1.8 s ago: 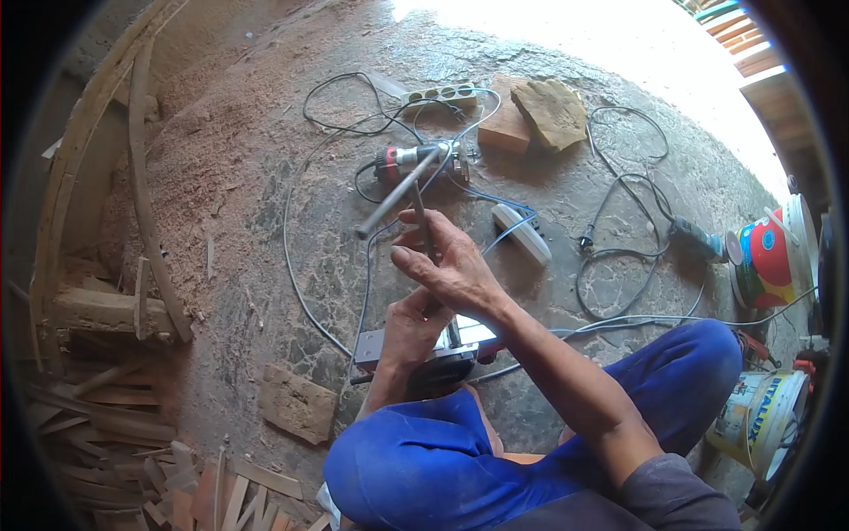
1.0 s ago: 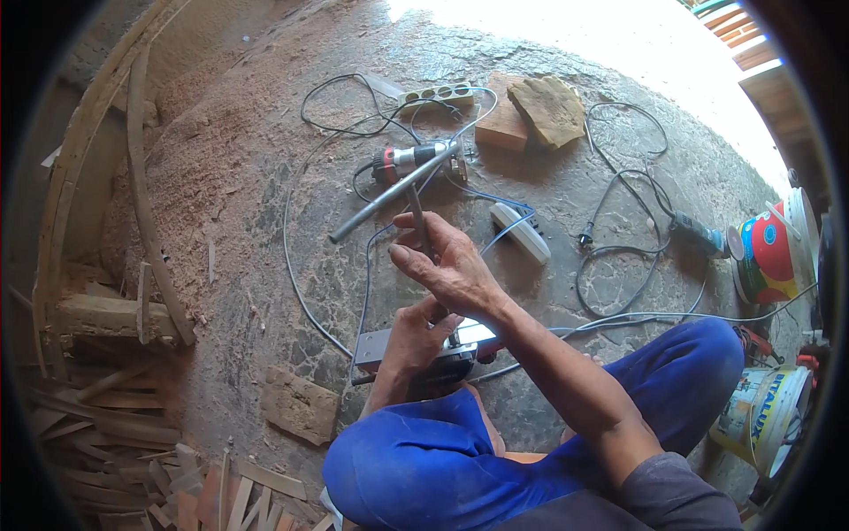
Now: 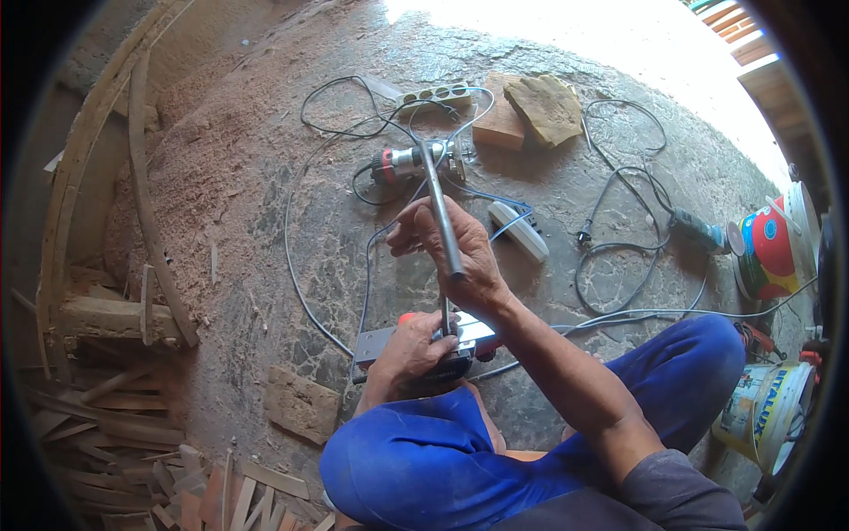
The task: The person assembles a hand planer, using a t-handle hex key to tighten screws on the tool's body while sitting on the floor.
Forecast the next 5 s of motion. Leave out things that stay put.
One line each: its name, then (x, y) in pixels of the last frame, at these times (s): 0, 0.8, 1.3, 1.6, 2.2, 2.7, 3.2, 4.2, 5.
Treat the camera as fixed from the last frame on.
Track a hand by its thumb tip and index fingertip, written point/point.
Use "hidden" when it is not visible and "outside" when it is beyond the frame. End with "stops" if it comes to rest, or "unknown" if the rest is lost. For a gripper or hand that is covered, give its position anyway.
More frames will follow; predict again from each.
metal T-handle wrench: (442, 246) (573, 212) (580, 234) (569, 293) (571, 315) stops
orange electric hand planer with silver base: (424, 349) (431, 338) (436, 337) (438, 338) (432, 335) (430, 321) (428, 307) (421, 306) (430, 310)
left hand: (456, 336)/(455, 324) (435, 315)/(436, 312) (431, 295)/(430, 291) (391, 295)/(377, 279) (400, 328)/(392, 319) (426, 268)/(413, 259) (427, 319)/(372, 305) (414, 323)/(374, 303) (411, 325)/(369, 301)
right hand: (424, 215)/(400, 216) (565, 170)/(540, 173) (560, 195)/(555, 196) (549, 289)/(549, 286) (548, 274)/(551, 263) (726, 370)/(722, 329) (770, 415)/(755, 338) (465, 336)/(444, 316) (528, 254)/(529, 255)

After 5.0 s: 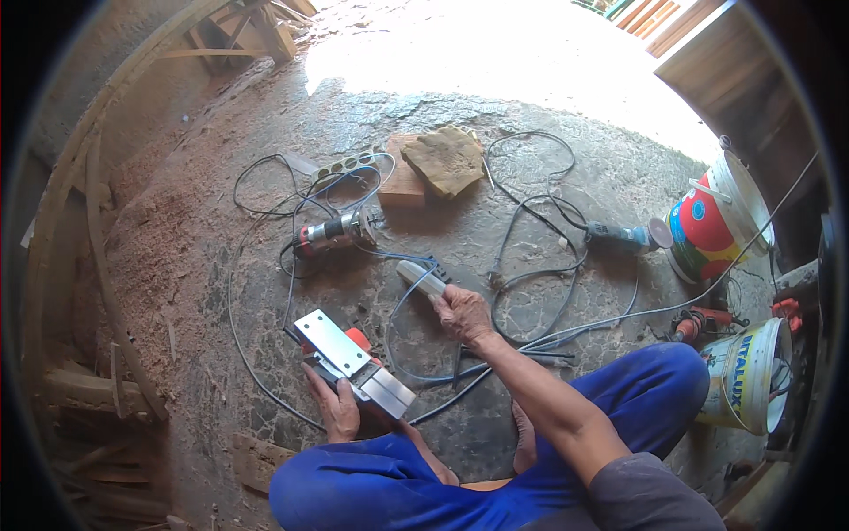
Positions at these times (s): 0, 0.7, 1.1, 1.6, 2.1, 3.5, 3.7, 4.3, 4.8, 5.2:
orange electric hand planer with silver base: (353, 366) (351, 366) (351, 365) (350, 364) (353, 364) (316, 392) stops
dark notched planer blade plate: (438, 271) (436, 266) (436, 263) (450, 272) (459, 271) (336, 385) (333, 387) (310, 412) stops
left hand: (343, 382)/(305, 365) (348, 383)/(307, 365) (350, 381)/(309, 370) (351, 380)/(311, 370) (353, 378)/(316, 366) (305, 411)/(295, 395) (303, 413)/(296, 397) (306, 419)/(297, 402) (312, 415)/(299, 399) (319, 416)/(301, 401)
right hand: (441, 303)/(444, 303) (441, 275)/(451, 265) (450, 271)/(451, 266) (462, 270)/(464, 270) (469, 266)/(472, 270) (358, 359)/(359, 360) (358, 361)/(359, 364) (338, 382)/(341, 380) (340, 386)/(342, 383) (345, 391)/(344, 385)

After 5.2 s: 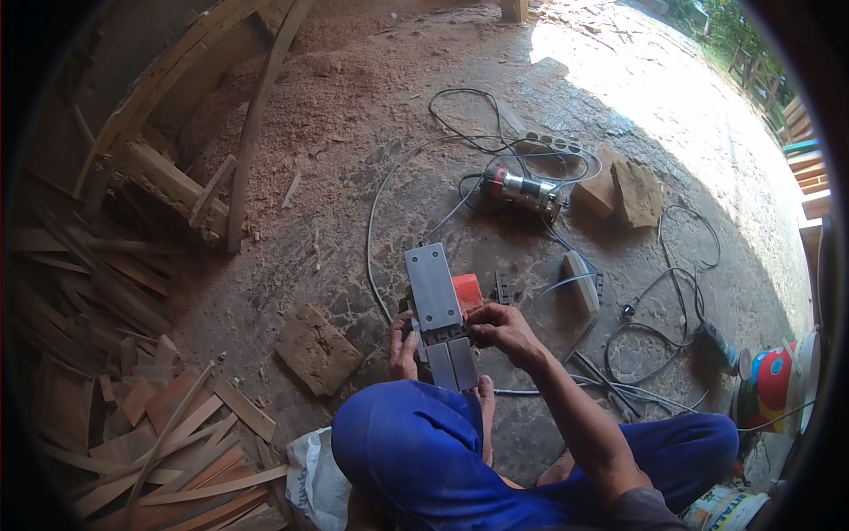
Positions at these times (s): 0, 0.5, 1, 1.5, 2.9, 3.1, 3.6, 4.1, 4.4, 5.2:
left hand: (422, 338)/(413, 315) (424, 338)/(409, 314) (425, 332)/(410, 309) (419, 333)/(403, 311) (440, 324)/(421, 303) (437, 326)/(419, 305) (423, 320)/(413, 307) (407, 319)/(414, 303) (409, 318)/(415, 302) (415, 319)/(418, 303)
right hand: (471, 329)/(469, 324) (468, 336)/(465, 330) (516, 294)/(514, 293) (534, 308)/(531, 297) (472, 324)/(474, 321) (475, 326)/(475, 322) (473, 292)/(485, 297) (497, 337)/(496, 334) (513, 316)/(514, 310) (458, 325)/(450, 320)

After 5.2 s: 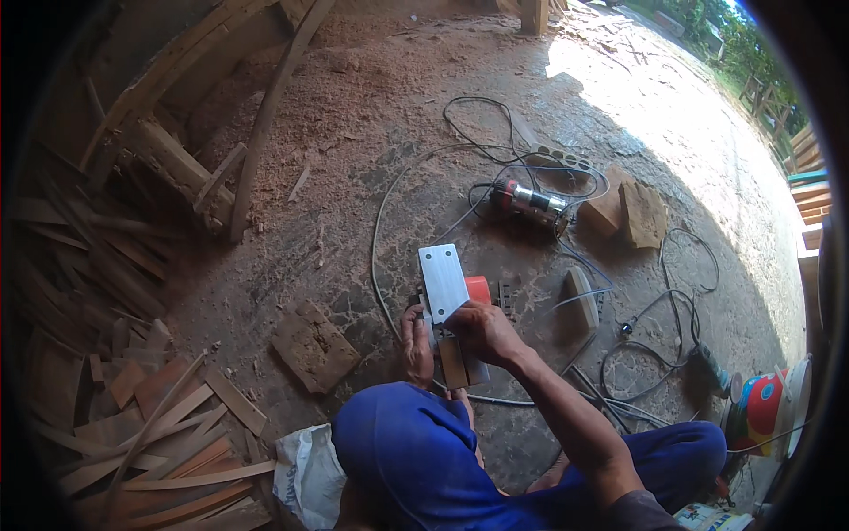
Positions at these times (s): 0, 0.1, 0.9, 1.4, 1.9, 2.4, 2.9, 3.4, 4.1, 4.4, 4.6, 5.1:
right hand: (459, 332)/(451, 327) (455, 338)/(448, 333) (449, 340)/(446, 336) (438, 337)/(440, 328) (499, 328)/(502, 327) (513, 335)/(516, 321) (500, 310)/(498, 305) (465, 339)/(460, 331) (456, 335)/(457, 330) (455, 335)/(458, 329) (455, 334)/(459, 328) (445, 330)/(447, 323)

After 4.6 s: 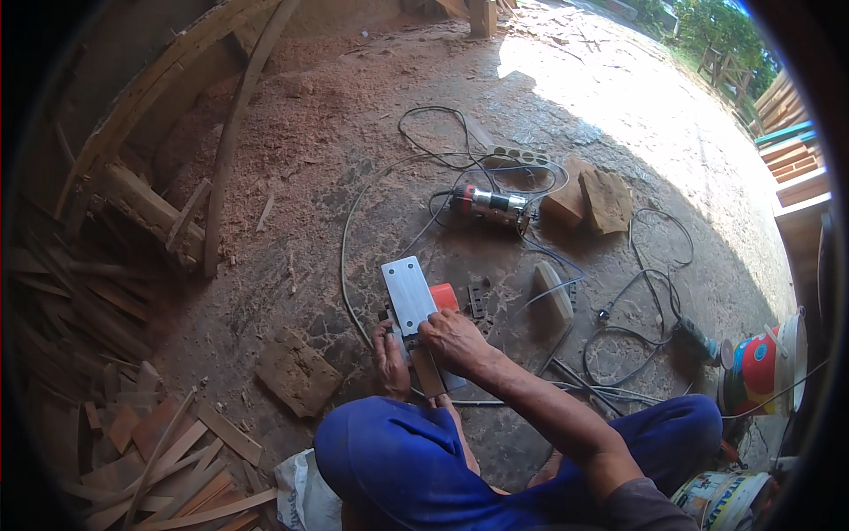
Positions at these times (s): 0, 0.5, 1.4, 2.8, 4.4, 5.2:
right hand: (430, 343)/(433, 337) (420, 341)/(422, 334) (428, 346)/(429, 337) (437, 336)/(439, 330) (521, 298)/(521, 290) (472, 296)/(472, 294)

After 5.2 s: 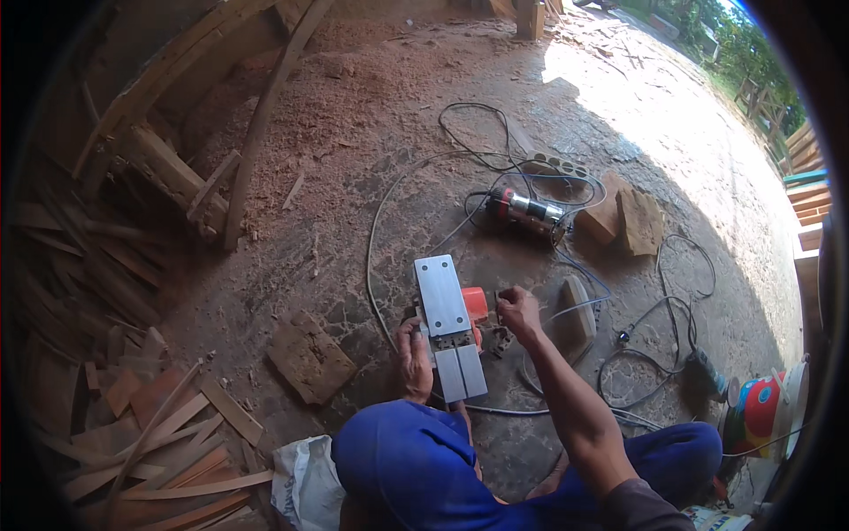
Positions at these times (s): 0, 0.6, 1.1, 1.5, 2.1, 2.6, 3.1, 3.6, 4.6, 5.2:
left hand: (415, 336)/(421, 324) (421, 329)/(426, 316) (422, 330)/(427, 318) (424, 330)/(428, 317) (421, 329)/(427, 318) (422, 331)/(428, 319) (419, 335)/(422, 318) (405, 333)/(405, 317) (411, 324)/(415, 308) (419, 318)/(424, 303)
right hand: (501, 301)/(502, 298) (471, 349)/(465, 337) (470, 343)/(468, 334) (465, 345)/(467, 333) (460, 359)/(452, 343) (449, 349)/(453, 341) (451, 345)/(452, 340) (430, 344)/(434, 337) (426, 348)/(427, 338) (433, 345)/(426, 327)

